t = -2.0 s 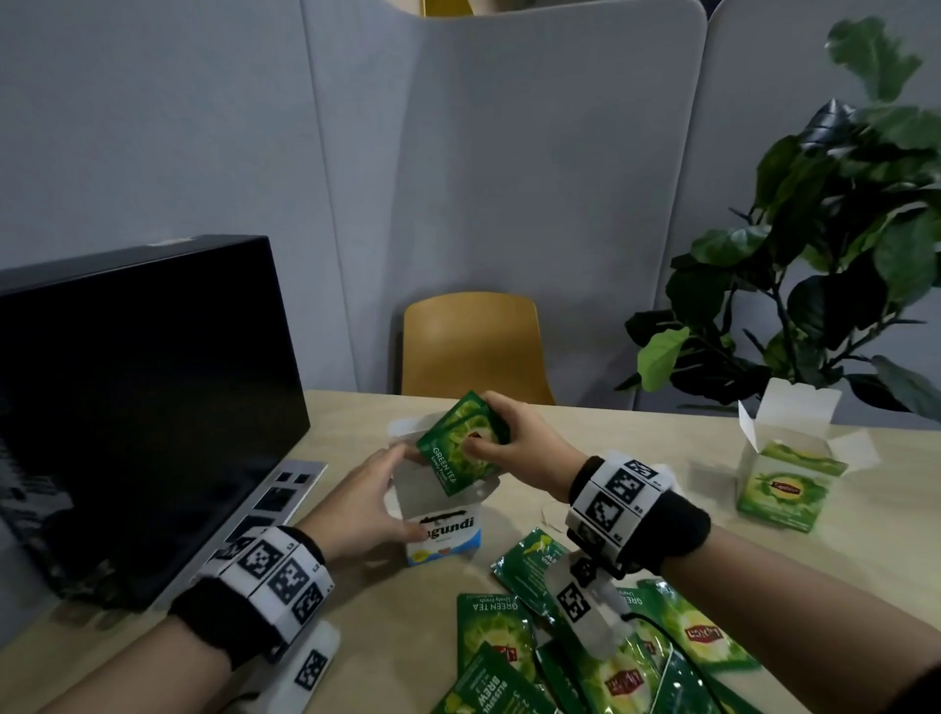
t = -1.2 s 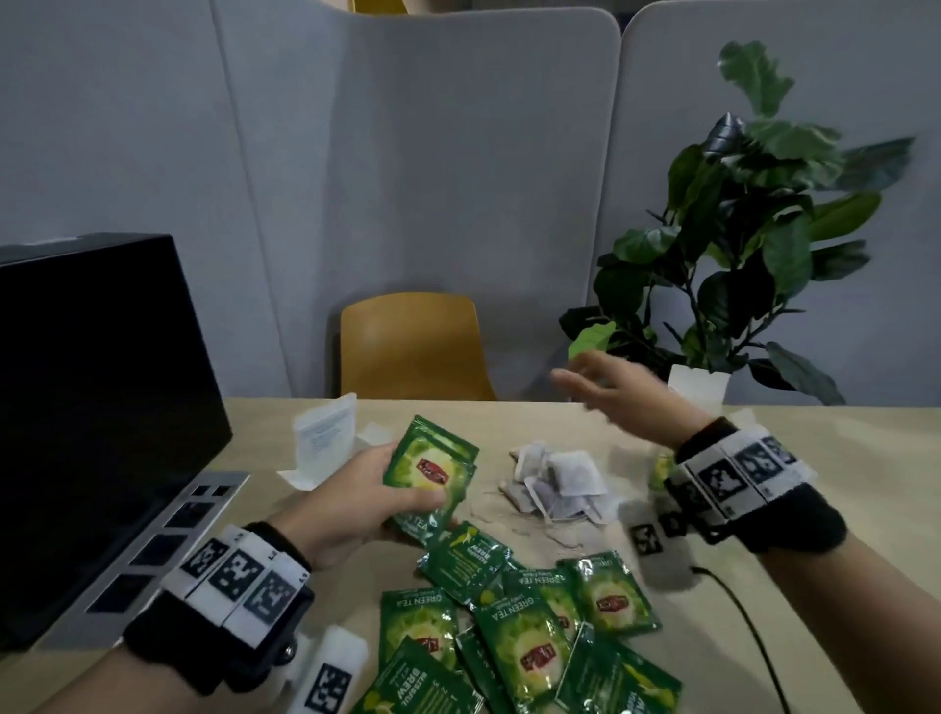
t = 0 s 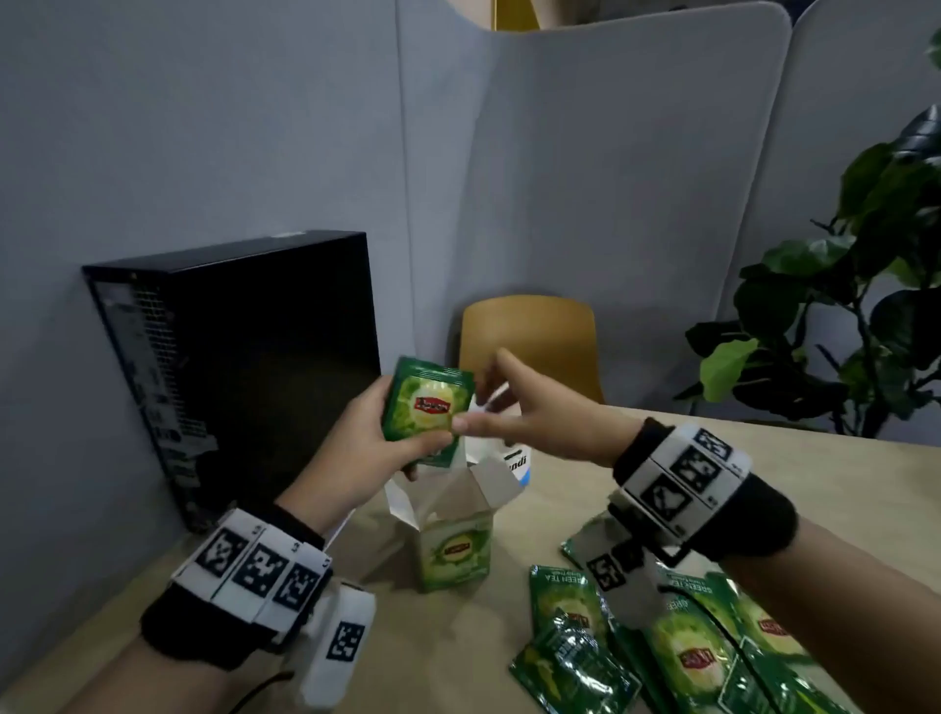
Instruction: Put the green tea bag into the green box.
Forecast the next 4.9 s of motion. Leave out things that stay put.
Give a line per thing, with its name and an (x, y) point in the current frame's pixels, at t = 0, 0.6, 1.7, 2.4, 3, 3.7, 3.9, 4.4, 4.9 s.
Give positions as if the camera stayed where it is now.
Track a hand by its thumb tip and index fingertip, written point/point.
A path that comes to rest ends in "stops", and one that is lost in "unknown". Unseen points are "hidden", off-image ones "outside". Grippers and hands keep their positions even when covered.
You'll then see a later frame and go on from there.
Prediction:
green Lipton tea box: (453, 545) (452, 531) (482, 512) (545, 466) stops
small stack of green tea bags: (428, 409) (453, 468) hidden hidden hidden hidden hidden hidden hidden
green tea bag: (573, 670) (573, 670) (573, 670) (583, 684) (535, 515) (545, 517) (546, 492) (546, 456) (555, 470)
green tea bag: (566, 601) (566, 601) (566, 601) (589, 613) (617, 526) (602, 467) (606, 452) (588, 446) (573, 462)
left hand: (449, 433)/(436, 390) (456, 566)/(453, 432) (487, 519)/(481, 456) (589, 705)/(583, 593) (537, 483)/(563, 526) (561, 477)/(600, 474) (549, 457)/(600, 439) (592, 462)/(581, 401) (567, 452)/(577, 430)
right hand: (450, 421)/(471, 398) (454, 470)/(455, 452) (513, 432)/(498, 438) (578, 616)/(576, 575) (625, 514)/(618, 506) (616, 454)/(588, 414) (621, 449)/(617, 436) (594, 448)/(593, 442) (586, 447)/(577, 422)

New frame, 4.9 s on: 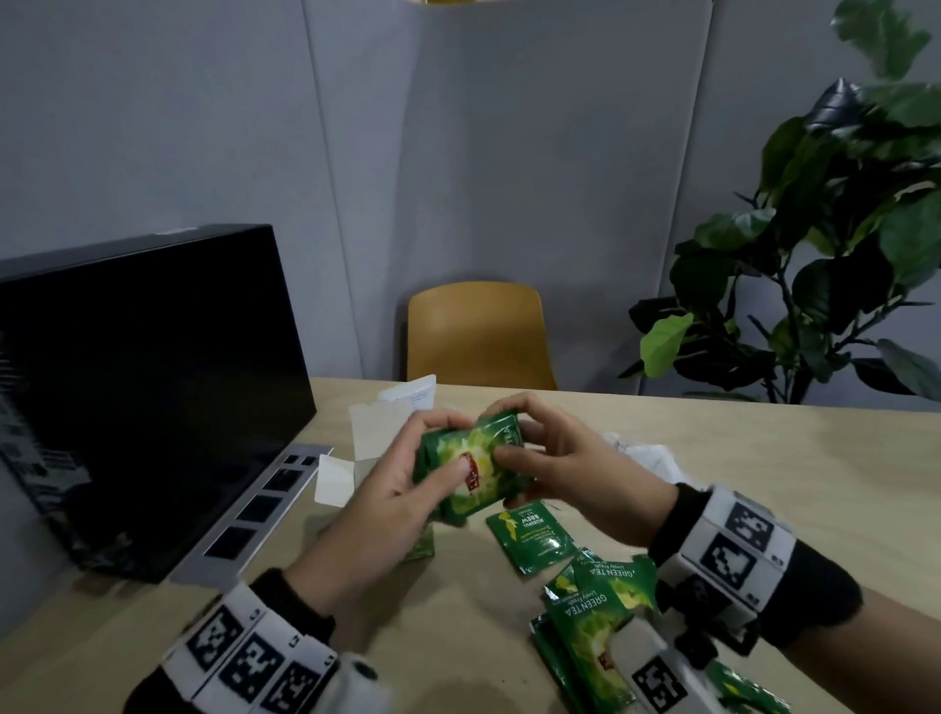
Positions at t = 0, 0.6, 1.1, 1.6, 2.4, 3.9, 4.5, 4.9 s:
green Lipton tea box: (385, 508) (390, 524) (393, 526) (401, 524) (425, 500) stops
green tea bag: (459, 474) (386, 397) (375, 461) hidden hidden hidden hidden hidden
green tea bag: (473, 465) (388, 428) (373, 462) hidden hidden hidden hidden hidden
green tea bag: (595, 645) (595, 645) (595, 645) (595, 645) (637, 548) (644, 426) (483, 412) (426, 431)
green tea bag: (553, 662) (553, 662) (553, 662) (553, 662) (588, 655) (599, 479) (474, 420) (425, 435)
left hand: (468, 454)/(477, 430) (371, 508)/(407, 481) (368, 505)/(401, 493) (393, 518)/(395, 477) (591, 658)/(561, 578) (569, 489)/(560, 487) (459, 443)/(439, 379) (448, 463)/(417, 391)
right hand: (495, 445)/(485, 419) (406, 441)/(412, 411) (392, 486)/(382, 446) (397, 450)/(397, 478) (619, 532)/(641, 508) (658, 419)/(629, 417) (496, 407)/(499, 379) (442, 421)/(430, 386)

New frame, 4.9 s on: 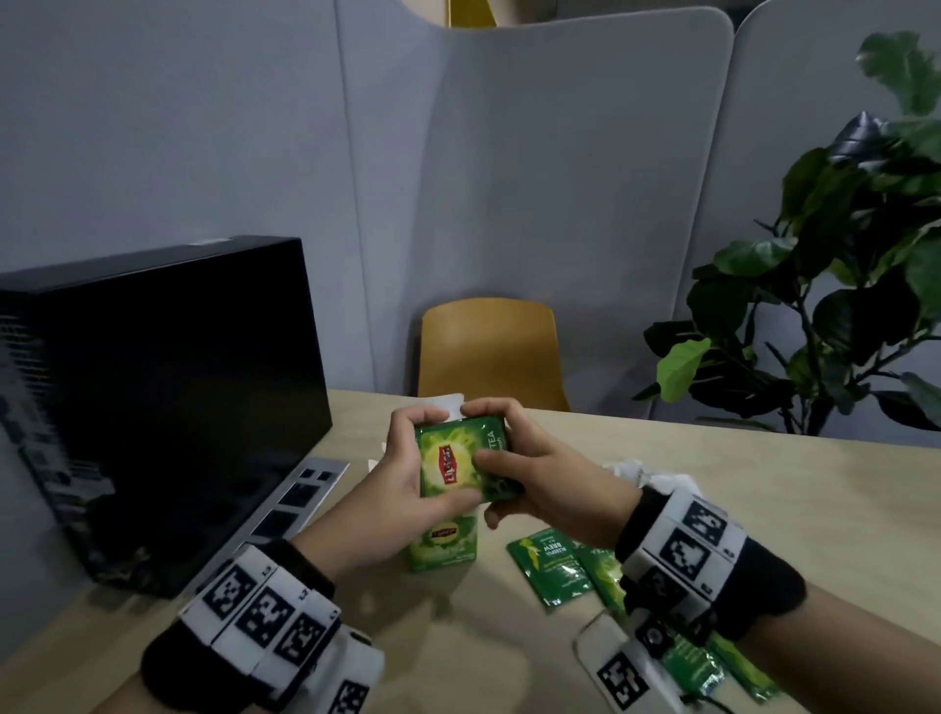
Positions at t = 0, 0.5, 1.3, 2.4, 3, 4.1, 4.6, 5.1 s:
green Lipton tea box: (443, 539) (441, 529) (456, 521) (463, 494) stops
green tea bag: (463, 458) (440, 450) hidden hidden hidden hidden hidden hidden
green tea bag: (459, 461) (437, 453) hidden hidden hidden hidden hidden hidden
green tea bag: (550, 568) (550, 568) (550, 568) (571, 532) (530, 505) (459, 394) (457, 398) (443, 369)
green tea bag: (606, 574) (606, 574) (606, 574) (671, 512) (614, 502) (475, 389) (458, 386) (443, 357)
left hand: (480, 489)/(450, 414) (431, 517)/(422, 494) (430, 495)/(452, 460) (580, 541)/(572, 495) (536, 510)/(562, 499) (469, 420)/(473, 331) (476, 433)/(485, 338) (484, 371)/(451, 327)
right hand: (474, 445)/(462, 409) (456, 435)/(440, 410) (470, 428)/(461, 445) (637, 498)/(625, 473) (588, 472)/(583, 467) (522, 401)/(519, 379) (471, 398)/(469, 379) (457, 363)/(439, 354)

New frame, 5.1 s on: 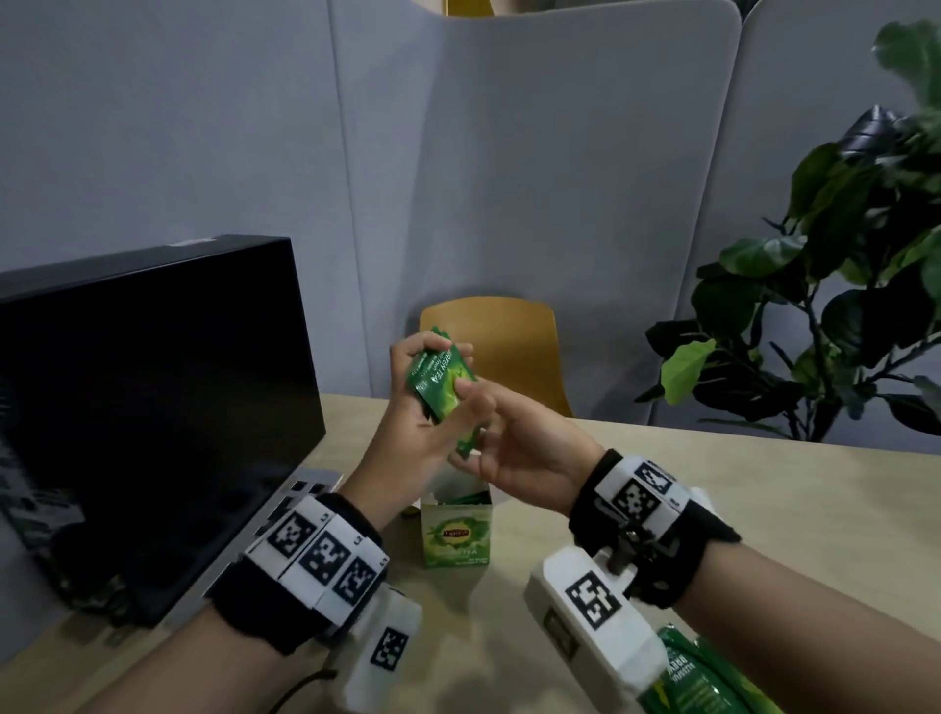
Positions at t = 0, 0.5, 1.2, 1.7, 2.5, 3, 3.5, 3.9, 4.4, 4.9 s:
green Lipton tea box: (456, 530) (461, 538) (467, 543) (482, 534) stops
green tea bag: (443, 386) (456, 454) hidden hidden hidden hidden hidden hidden hidden hidden
green tea bag: (443, 386) (455, 454) hidden hidden hidden hidden hidden hidden hidden hidden
green tea bag: (691, 680) (691, 680) (691, 680) (691, 680) (683, 612) (565, 527) (497, 481) (427, 379) (439, 395) (474, 399)
green tea bag: (750, 692) (750, 692) (750, 692) (750, 692) (787, 611) (575, 527) (501, 478) (428, 380) (439, 395) (475, 399)
left hand: (488, 391)/(451, 340) (474, 514)/(473, 494) (479, 515)/(453, 476) (547, 521)/(540, 465) (651, 602)/(678, 594) (537, 454)/(578, 445) (514, 506)/(513, 395) (449, 364)/(452, 327) (473, 386)/(440, 348) (501, 454)/(473, 412)
right hand: (458, 378)/(437, 366) (460, 455)/(443, 427) (457, 481)/(458, 485) (683, 564)/(663, 571) (768, 579)/(756, 571) (571, 496)/(580, 489) (521, 444)/(501, 421) (493, 378)/(489, 391) (472, 385)/(473, 385) (494, 386)/(488, 379)

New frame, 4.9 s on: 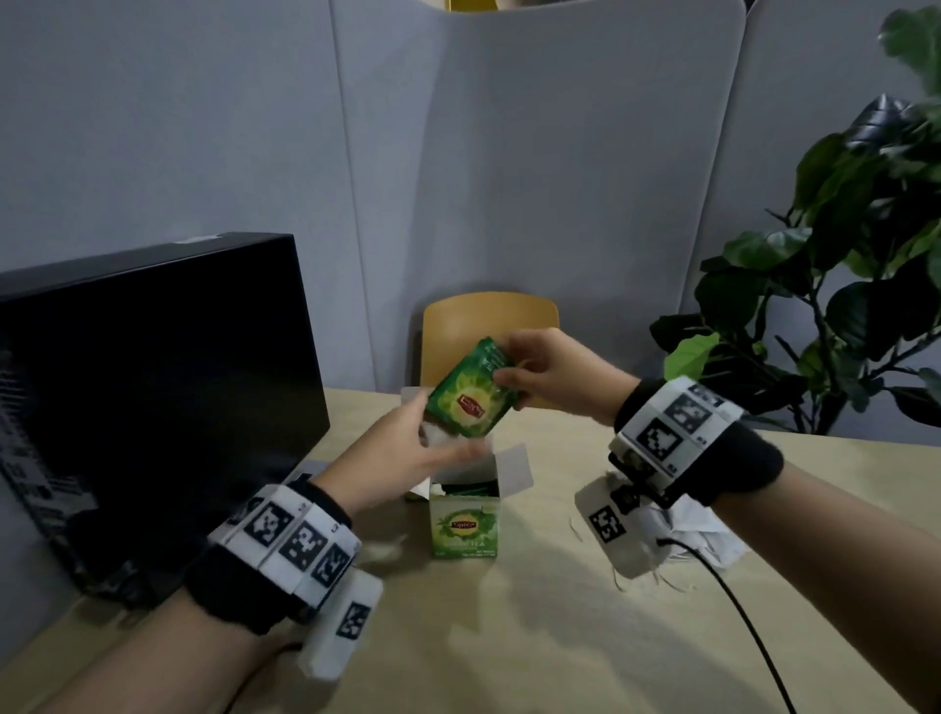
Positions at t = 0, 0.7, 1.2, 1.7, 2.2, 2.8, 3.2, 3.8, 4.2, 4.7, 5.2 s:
green Lipton tea box: (463, 523) (470, 531) (485, 530) (470, 477) stops
green tea bag: (473, 390) (462, 472) hidden hidden hidden hidden hidden hidden hidden hidden hidden
green tea bag: (473, 390) (461, 472) hidden hidden hidden hidden hidden hidden hidden hidden hidden
green tea bag: outside outside outside outside (664, 678) (526, 486) (499, 482) (512, 503) (465, 390) (496, 367) (484, 395)
green tea bag: outside outside outside outside (754, 607) (586, 534) (567, 465) (518, 502) (466, 390) (497, 367) (485, 395)
left hand: (498, 443)/(472, 403) (479, 510)/(476, 483) (483, 507)/(498, 456) outside outside/(662, 642) (575, 538)/(574, 452) (558, 503)/(534, 424) (534, 538)/(536, 457) (483, 407)/(467, 340) (487, 408)/(474, 395) (490, 408)/(486, 392)
right hand: (493, 378)/(487, 371) (462, 455)/(446, 458) (590, 472)/(566, 482) outside (751, 626)/(740, 587) (606, 567)/(578, 467) (590, 452)/(603, 442) (519, 461)/(492, 444) (513, 365)/(499, 368) (510, 386)/(508, 366) (496, 419)/(491, 397)

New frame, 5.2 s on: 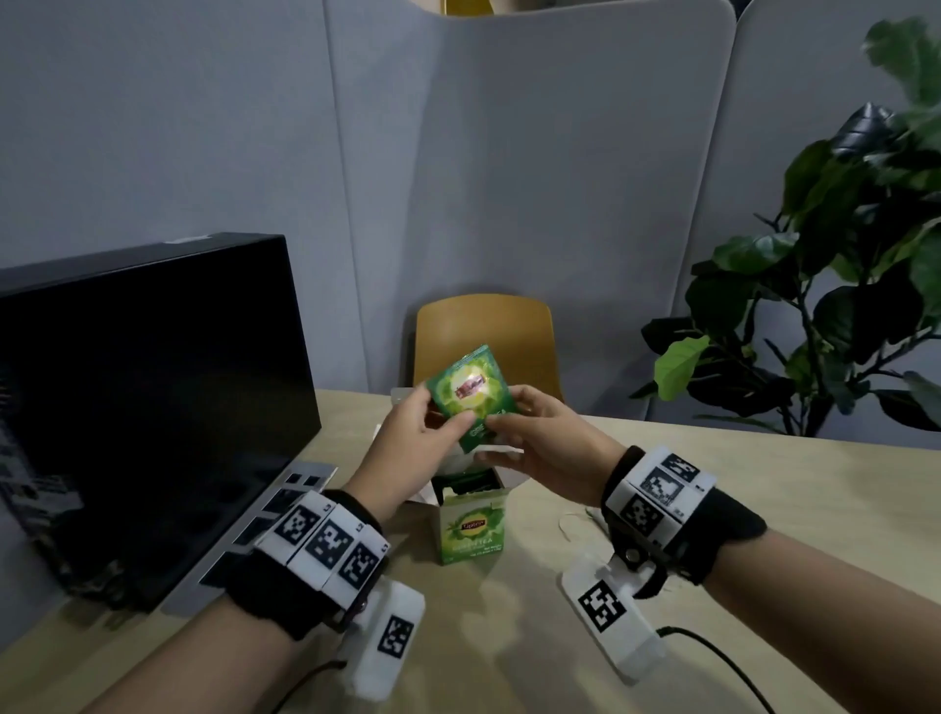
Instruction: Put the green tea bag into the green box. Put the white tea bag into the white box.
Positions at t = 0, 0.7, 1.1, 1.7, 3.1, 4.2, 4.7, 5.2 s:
green Lipton tea box: (470, 523) (471, 526) (475, 532) (477, 544) (348, 482) (406, 515) (397, 517) (393, 509)
white Lagundi box: (411, 436) (411, 436) (411, 436) (411, 436) (411, 436) (515, 490) (517, 465) (517, 465)
green tea bag: (472, 396) (479, 409) (462, 467) (472, 489) hidden hidden hidden hidden
green tea bag: (472, 396) (479, 409) (462, 467) (472, 489) hidden hidden hidden hidden
left hand: (477, 408)/(473, 393) (506, 505)/(474, 473) (481, 518)/(474, 481) (484, 536)/(474, 490) (324, 449)/(352, 417) (413, 493)/(433, 450) (354, 458)/(348, 421) (367, 440)/(382, 414)
right hand: (483, 420)/(478, 398) (481, 404)/(488, 393) (472, 450)/(461, 436) (473, 460)/(461, 459) (548, 511)/(532, 486) (522, 476)/(521, 463) (435, 486)/(411, 446) (390, 473)/(408, 450)

